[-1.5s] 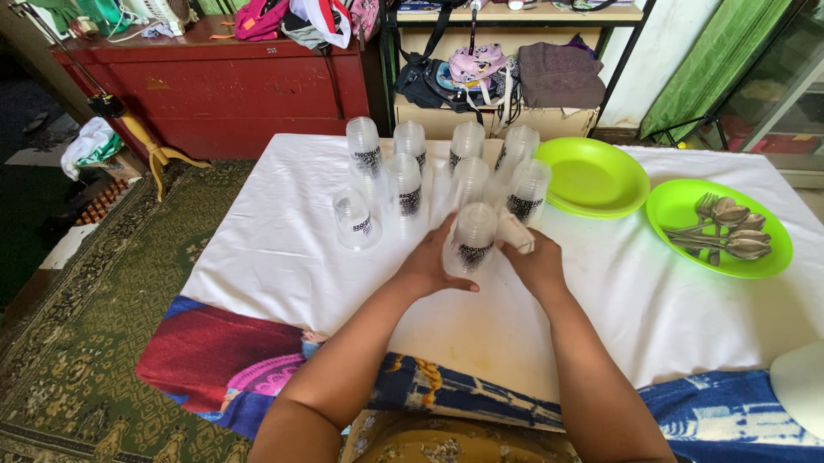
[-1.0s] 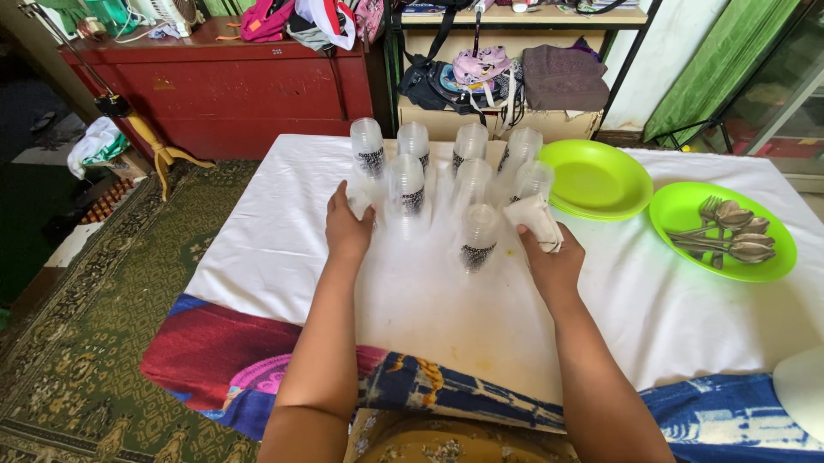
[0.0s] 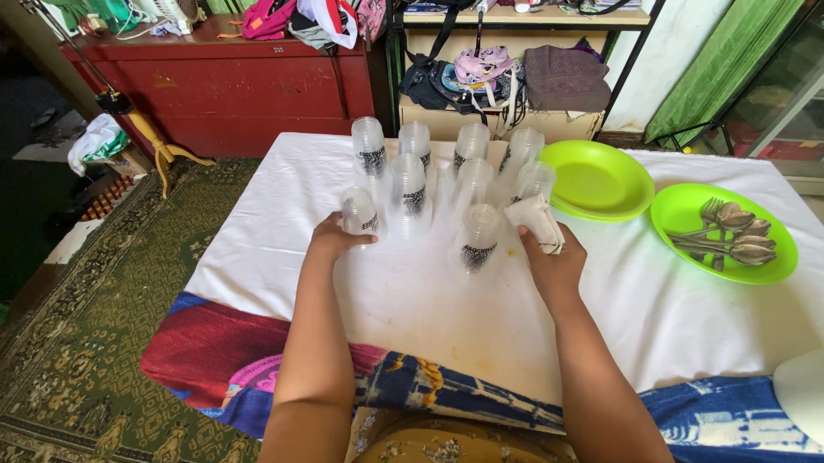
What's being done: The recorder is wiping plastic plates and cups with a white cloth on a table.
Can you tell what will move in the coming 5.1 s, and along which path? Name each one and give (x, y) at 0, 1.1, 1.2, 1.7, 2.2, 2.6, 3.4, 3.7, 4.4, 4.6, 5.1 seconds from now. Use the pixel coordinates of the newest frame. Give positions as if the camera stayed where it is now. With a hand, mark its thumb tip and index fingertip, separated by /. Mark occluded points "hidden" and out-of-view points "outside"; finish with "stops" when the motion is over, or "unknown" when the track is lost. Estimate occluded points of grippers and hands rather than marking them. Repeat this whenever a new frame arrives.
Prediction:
white cloth: (539, 223) (538, 223) (537, 222) (537, 223) (536, 224) (553, 232) (494, 291) (495, 289) (496, 274) (495, 284) (493, 272)
clear plastic cup with black print: (359, 215) (346, 206) (344, 205) (342, 206) (336, 193) (368, 213) (486, 272) (487, 276) (492, 265) stops
left hand: (377, 238)/(341, 213) (366, 229)/(325, 215) (364, 227)/(323, 215) (367, 227)/(324, 219) (364, 204)/(319, 200) (389, 226)/(363, 209) (502, 300)/(501, 287) (497, 308)/(503, 288) (497, 294)/(503, 275) (487, 275)/(494, 227) (480, 267)/(482, 244)
right hand: (520, 228)/(535, 223) (523, 230)/(534, 226) (521, 231)/(533, 226) (522, 230)/(534, 225) (522, 231)/(534, 226) (545, 244)/(552, 235) (434, 323)/(458, 275) (447, 336)/(457, 284) (469, 314)/(477, 283) (500, 299)/(489, 258) (473, 300)/(490, 258)

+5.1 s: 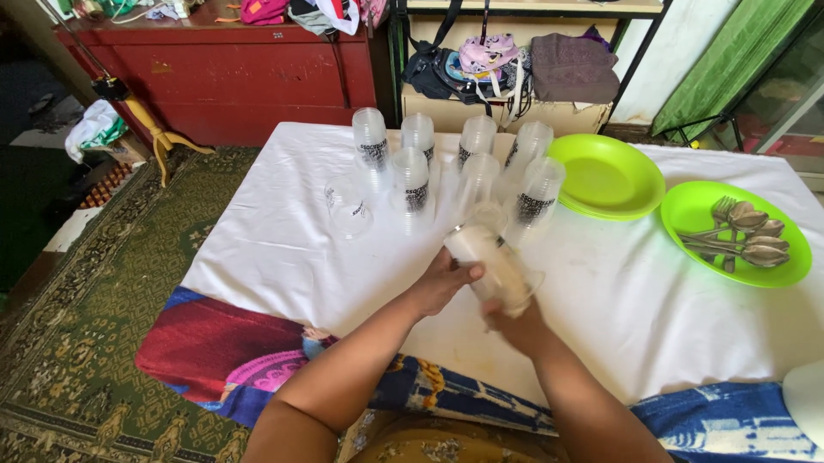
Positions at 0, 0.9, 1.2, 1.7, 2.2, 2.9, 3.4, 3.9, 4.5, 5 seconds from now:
white cloth: (497, 271) (503, 268) (524, 245) (517, 232) (514, 240) (510, 251) (507, 249) (527, 232) (538, 232) (543, 230)
clear plastic cup with black print: (492, 265) (490, 254) (415, 201) (430, 217) (468, 230) (475, 236) (465, 234) stops
stack of clear printed plastic cups: (485, 215) (485, 215) (485, 215) (485, 215) (485, 215) (466, 252) (460, 247) (467, 210) stops
left hand: (484, 267)/(486, 242) (487, 273)/(477, 229) (431, 219)/(405, 191) (466, 234)/(421, 204) (482, 261)/(447, 206) (488, 286)/(455, 238) (469, 288)/(448, 232) (434, 223)/(398, 183) (344, 199)/(323, 177) (371, 202)/(342, 192)
right hand: (477, 300)/(495, 257) (467, 298)/(494, 283) (512, 265)/(523, 252) (501, 236)/(512, 226) (495, 253)/(500, 246) (494, 255)/(500, 246) (492, 256)/(500, 246) (514, 235)/(525, 234) (525, 230)/(541, 226) (523, 231)/(542, 226)

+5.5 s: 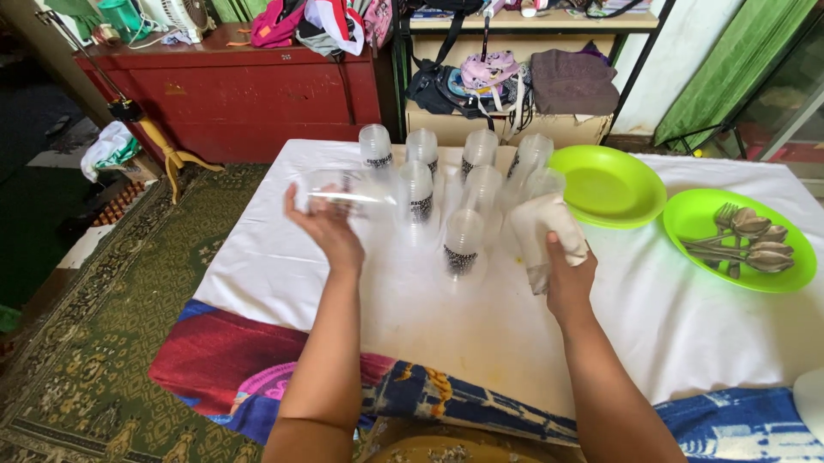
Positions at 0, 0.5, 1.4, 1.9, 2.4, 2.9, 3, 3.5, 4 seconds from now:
white cloth: (547, 234) (518, 273) (505, 288) (512, 287) (513, 280) (515, 275) (517, 271) (517, 265) (532, 240)
clear plastic cup with black print: (350, 194) (481, 250) (487, 272) (496, 268) (501, 263) (499, 256) (500, 255) (500, 245) (410, 200)
left hand: (326, 196)/(296, 189) (458, 266)/(447, 213) (476, 267)/(481, 235) (478, 272)/(483, 222) (483, 274)/(478, 225) (493, 283)/(488, 242) (502, 287)/(497, 246) (493, 278)/(477, 227) (437, 229)/(399, 205)
right hand: (552, 227)/(558, 221) (527, 286)/(512, 244) (488, 332)/(480, 272) (481, 334)/(487, 263) (501, 282)/(498, 258) (504, 293)/(506, 269) (519, 284)/(511, 256) (500, 282)/(502, 265) (518, 242)/(527, 244)

